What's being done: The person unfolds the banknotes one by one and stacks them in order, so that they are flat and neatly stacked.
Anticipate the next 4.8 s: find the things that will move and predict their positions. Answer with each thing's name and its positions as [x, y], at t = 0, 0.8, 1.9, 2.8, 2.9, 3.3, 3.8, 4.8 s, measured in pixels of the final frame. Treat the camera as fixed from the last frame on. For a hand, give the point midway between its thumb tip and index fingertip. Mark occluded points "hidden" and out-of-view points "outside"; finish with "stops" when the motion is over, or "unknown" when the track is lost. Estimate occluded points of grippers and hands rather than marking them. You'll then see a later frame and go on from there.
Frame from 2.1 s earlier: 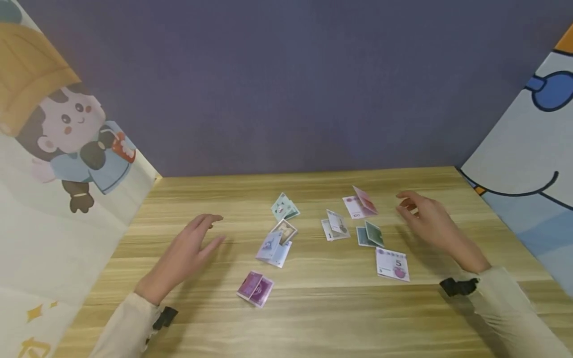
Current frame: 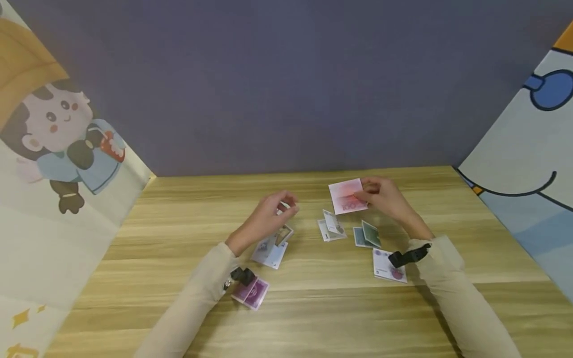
pink 100 banknote: [347, 196] [316, 209] [314, 243] [317, 260] [317, 263] [324, 285] [320, 292] [321, 294]
left hand: [300, 206] [302, 211] [298, 245] [283, 260] [281, 264] [289, 289] [286, 293] [285, 294]
right hand: [360, 191] [331, 203] [317, 231] [345, 257] [347, 261] [355, 280] [358, 292] [359, 294]

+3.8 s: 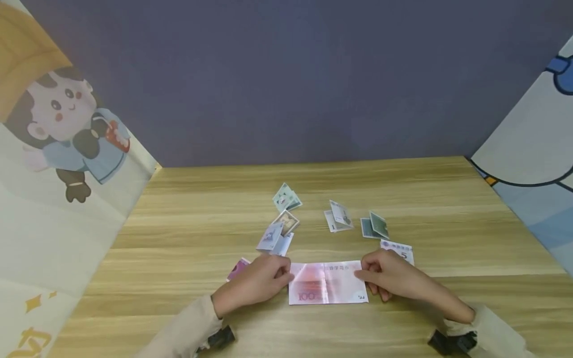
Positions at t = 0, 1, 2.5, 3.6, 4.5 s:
light blue 10 banknote: [275, 240] [275, 240] [275, 240] [277, 243] [283, 256]
left hand: [292, 283] [291, 284] [263, 231] [270, 236] [273, 246]
right hand: [365, 283] [366, 284] [337, 253] [291, 242] [289, 237]

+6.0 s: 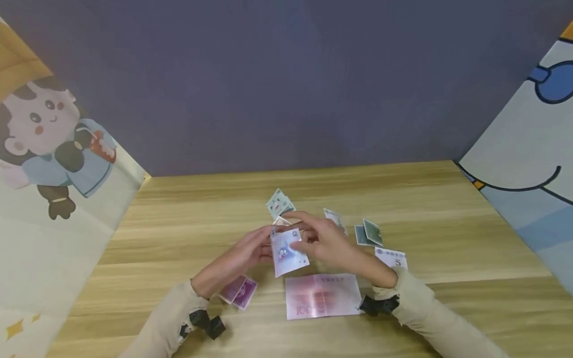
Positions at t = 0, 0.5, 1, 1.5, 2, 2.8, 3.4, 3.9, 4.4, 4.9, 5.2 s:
light blue 10 banknote: [288, 252] [302, 240] [312, 270] [320, 288] [319, 277] [319, 274] [320, 276] [317, 276] [322, 289] stops
folded dark purple banknote: [239, 291] [239, 291] [239, 291] [239, 291] [239, 291] [239, 291] [239, 291] [239, 291] [239, 291] [251, 304] [254, 289]
left hand: [280, 228] [271, 246] [280, 274] [286, 293] [288, 279] [293, 274] [290, 278] [294, 283] [281, 265] [261, 296] [263, 281]
right hand: [289, 232] [326, 222] [336, 261] [340, 282] [338, 267] [338, 266] [339, 263] [328, 284] [328, 288] [328, 288] [337, 279]

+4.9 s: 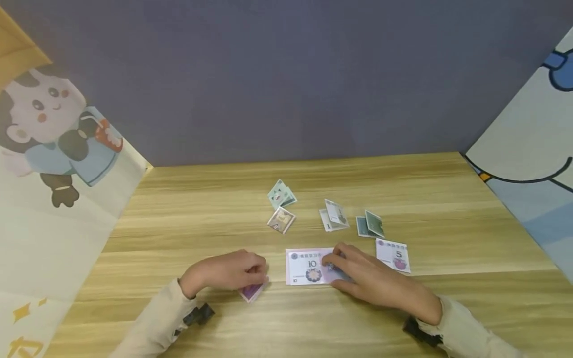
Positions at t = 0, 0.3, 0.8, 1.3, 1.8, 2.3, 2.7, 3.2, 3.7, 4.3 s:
lilac 5 banknote with purple monster: [393, 256] [393, 256] [393, 256] [391, 258] [388, 259] [365, 256] [340, 254] [326, 250] [326, 254] [317, 254]
folded dark purple banknote: [252, 289] [255, 275] [247, 260] stops
left hand: [262, 284] [265, 270] [305, 275] [320, 286] [320, 289] [321, 267] [322, 256] [313, 260] [312, 262] [303, 259]
right hand: [329, 277] [338, 268] [398, 238] [397, 253] [395, 250] [370, 248] [347, 247] [338, 226] [323, 233] [327, 239]

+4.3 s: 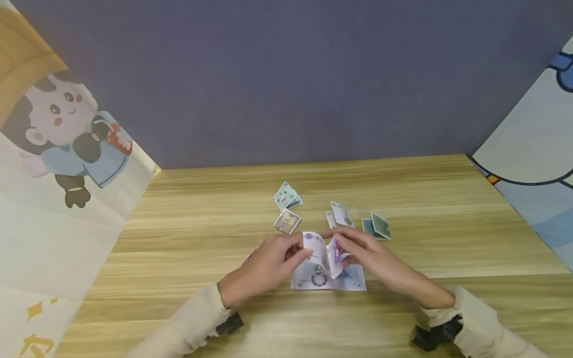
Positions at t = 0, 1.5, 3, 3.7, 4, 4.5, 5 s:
lilac 5 banknote with purple monster: [324, 254] [329, 269] stops
left hand: [309, 259] [299, 280] [297, 282] [298, 282] [300, 286] [289, 261] [280, 236]
right hand: [334, 240] [358, 270] [341, 269] [336, 272] [336, 271] [346, 259] [344, 236]

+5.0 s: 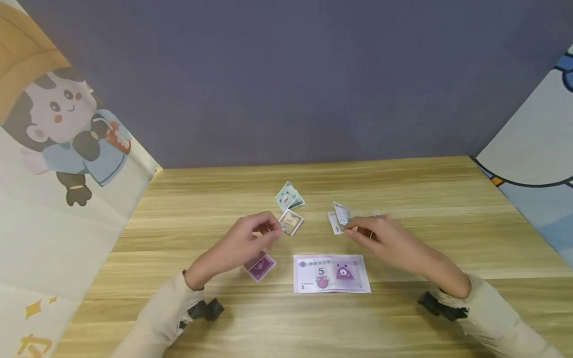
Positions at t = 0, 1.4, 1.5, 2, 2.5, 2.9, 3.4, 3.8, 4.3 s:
pale green 2 banknote: [289, 196] [288, 197] [289, 197] [291, 204] [288, 192] [288, 188] [300, 215] [315, 232] [324, 254]
left hand: [282, 236] [279, 197] [280, 201] [283, 198] [285, 187] [283, 188] [294, 212] [311, 221] [321, 238]
right hand: [348, 236] [292, 189] [291, 192] [296, 198] [294, 187] [298, 183] [315, 213] [326, 230] [329, 235]

